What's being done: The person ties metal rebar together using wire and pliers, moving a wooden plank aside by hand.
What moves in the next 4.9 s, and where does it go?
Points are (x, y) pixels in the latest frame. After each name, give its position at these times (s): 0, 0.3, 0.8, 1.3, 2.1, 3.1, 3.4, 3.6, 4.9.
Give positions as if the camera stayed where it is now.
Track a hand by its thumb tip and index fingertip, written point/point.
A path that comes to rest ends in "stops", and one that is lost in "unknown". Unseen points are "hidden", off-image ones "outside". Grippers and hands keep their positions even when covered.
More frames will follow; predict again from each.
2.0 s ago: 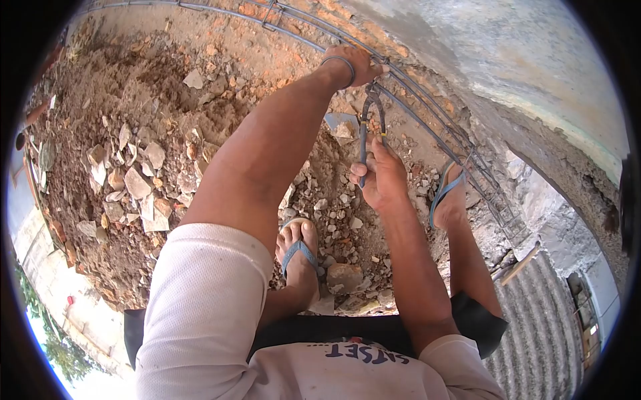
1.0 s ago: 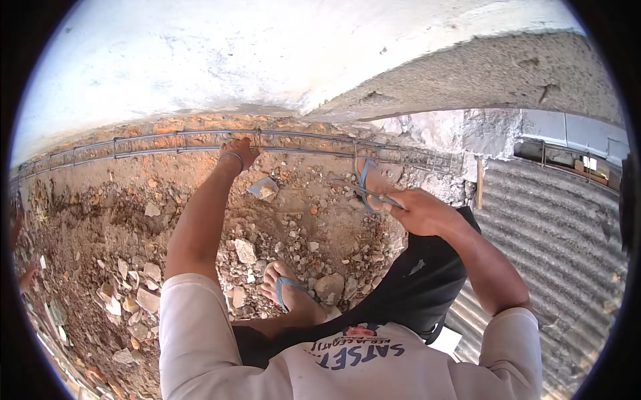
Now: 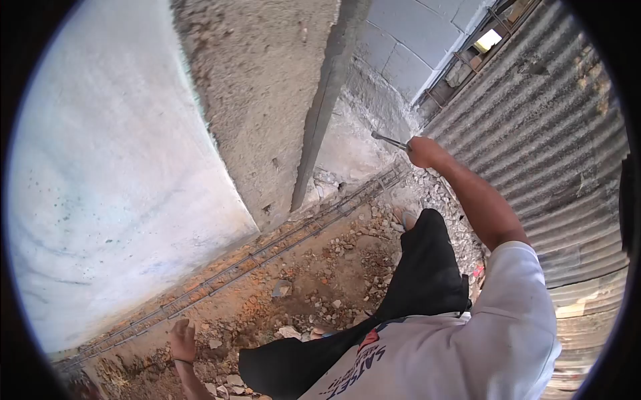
metal pincer pliers with blue-grey handles: (395, 143) (360, 163) (411, 156) (432, 155) (417, 168) (392, 202) (383, 201) (381, 208) (337, 230)
left hand: (192, 326)/(187, 319) (332, 165)/(289, 113) (346, 109)/(264, 115) (342, 61)/(309, 50) (332, 79)/(295, 83) (364, 186)/(353, 186) (359, 198)/(346, 205) (358, 201)/(343, 208) (356, 202)/(347, 210)
right hand: (412, 150)/(415, 151) (373, 173)/(373, 174) (422, 159)/(423, 161) (442, 155)/(446, 155) (423, 163)/(427, 172) (399, 205)/(402, 209) (388, 206)/(391, 210) (383, 215)/(387, 219) (352, 239)/(350, 240)

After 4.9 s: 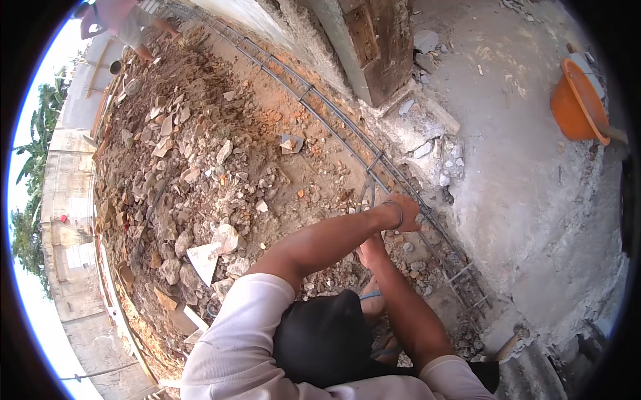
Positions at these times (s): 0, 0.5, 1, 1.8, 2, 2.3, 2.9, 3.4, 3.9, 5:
metal pincer pliers with blue-grey handles: (368, 199) (371, 206) (375, 213) (359, 218) (376, 195) (372, 205) (377, 212) (382, 218) (367, 212) (374, 205)
left hand: (419, 228)/(406, 216) (418, 195)/(401, 180) (364, 157)/(365, 161) (372, 164)/(363, 168) (371, 161)/(364, 161) stops
right hand: (354, 225)/(353, 223) (362, 222)/(361, 220) (367, 232)/(368, 233) (366, 216)/(363, 216) (391, 186)/(383, 196) (382, 202)/(372, 210) (385, 241)/(387, 242) (379, 238)/(379, 237) (367, 223)/(373, 220) (381, 203)/(379, 209)

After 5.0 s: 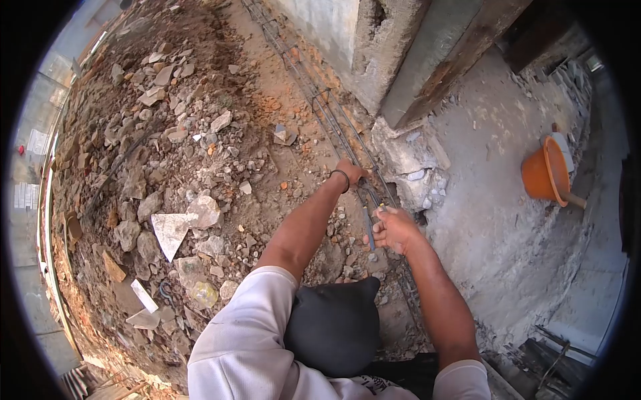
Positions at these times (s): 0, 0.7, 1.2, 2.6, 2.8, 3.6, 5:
metal pincer pliers with blue-grey handles: (371, 210) (358, 207) (352, 209) (340, 202) (344, 213) (393, 295) (381, 269)
left hand: (370, 173)/(358, 173) (370, 172)/(357, 178) (369, 200)/(367, 204) (360, 204)/(348, 214) (356, 206)/(356, 218) (403, 234)/(390, 229) (401, 237)/(385, 236)
right hand: (379, 210)/(373, 215) (360, 213)/(349, 214) (361, 230)/(344, 244) (408, 269)/(408, 272) (408, 270)/(410, 272) (389, 307)/(390, 302) (376, 283)/(372, 278)

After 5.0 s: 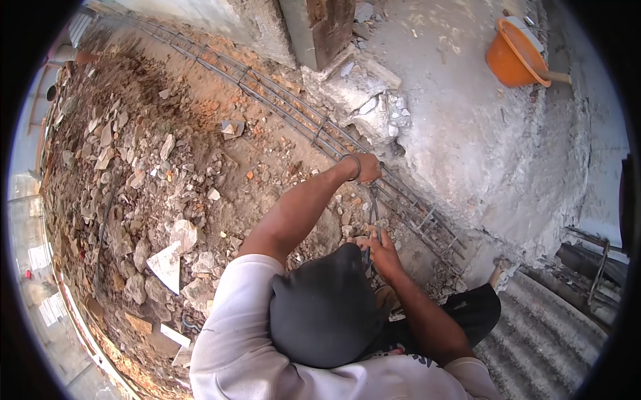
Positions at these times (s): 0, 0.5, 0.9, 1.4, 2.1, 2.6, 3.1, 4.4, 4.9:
metal pincer pliers with blue-grey handles: (374, 217) (382, 218) (382, 218) (379, 218) (376, 219) (375, 216) (377, 213) (379, 226) (400, 213)
left hand: (382, 176)/(365, 182) (378, 176)/(367, 182) (378, 178)/(364, 185) (377, 179)/(365, 177) (379, 180)/(366, 179) (366, 187)/(365, 180) (373, 180)/(367, 180) stops
right hand: (373, 234)/(369, 230) (391, 220)/(384, 223) (383, 236)/(389, 227) (384, 231)/(391, 225) (380, 234)/(380, 230) (382, 228)/(381, 229) (390, 221)/(386, 223) (383, 233)/(382, 230) (406, 219)/(402, 220)

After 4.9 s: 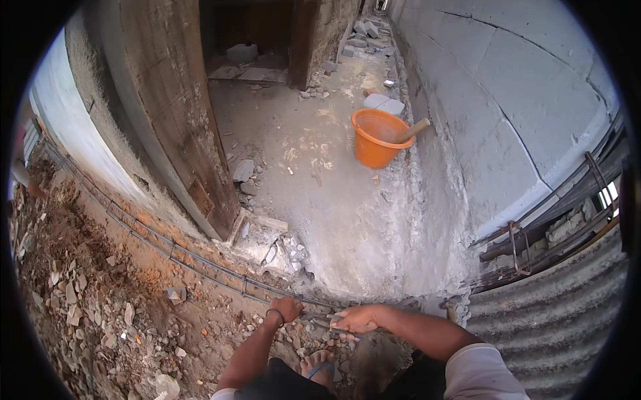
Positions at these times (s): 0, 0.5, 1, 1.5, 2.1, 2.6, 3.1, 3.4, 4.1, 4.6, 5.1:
metal pincer pliers with blue-grey handles: (327, 323) (326, 320) (318, 336) (321, 340) (314, 338) (314, 339) (311, 336) (309, 336) hidden hidden hidden
right hand: (332, 325)/(331, 327) (336, 322)/(335, 325) (326, 337)/(323, 344) (326, 341)/(328, 349) (320, 345)/(315, 349) (321, 345)/(316, 349) (321, 344)/(315, 349) (320, 342)/(313, 346) (327, 333)/(329, 340) (318, 340)/(329, 336) (319, 331)/(329, 332)

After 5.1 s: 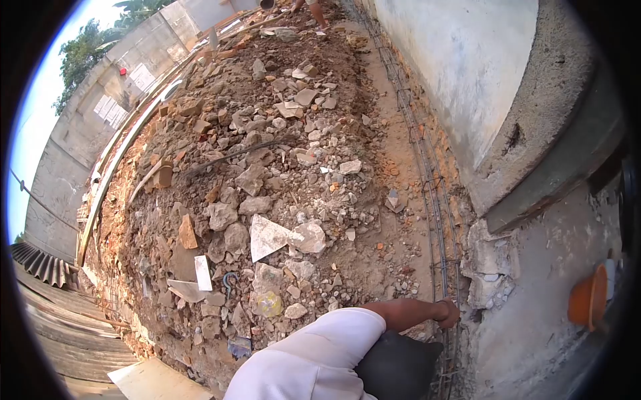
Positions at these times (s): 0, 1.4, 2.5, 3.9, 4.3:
left hand: (444, 327)/(446, 324) (445, 324)/(442, 321) (446, 341)/(444, 344) (123, 114)/(112, 103) (494, 323)/(499, 295)
right hand: (443, 354)/(438, 360) (434, 357)/(415, 356) (441, 358)/(426, 355) (432, 364)/(442, 358) (424, 362)/(438, 354)

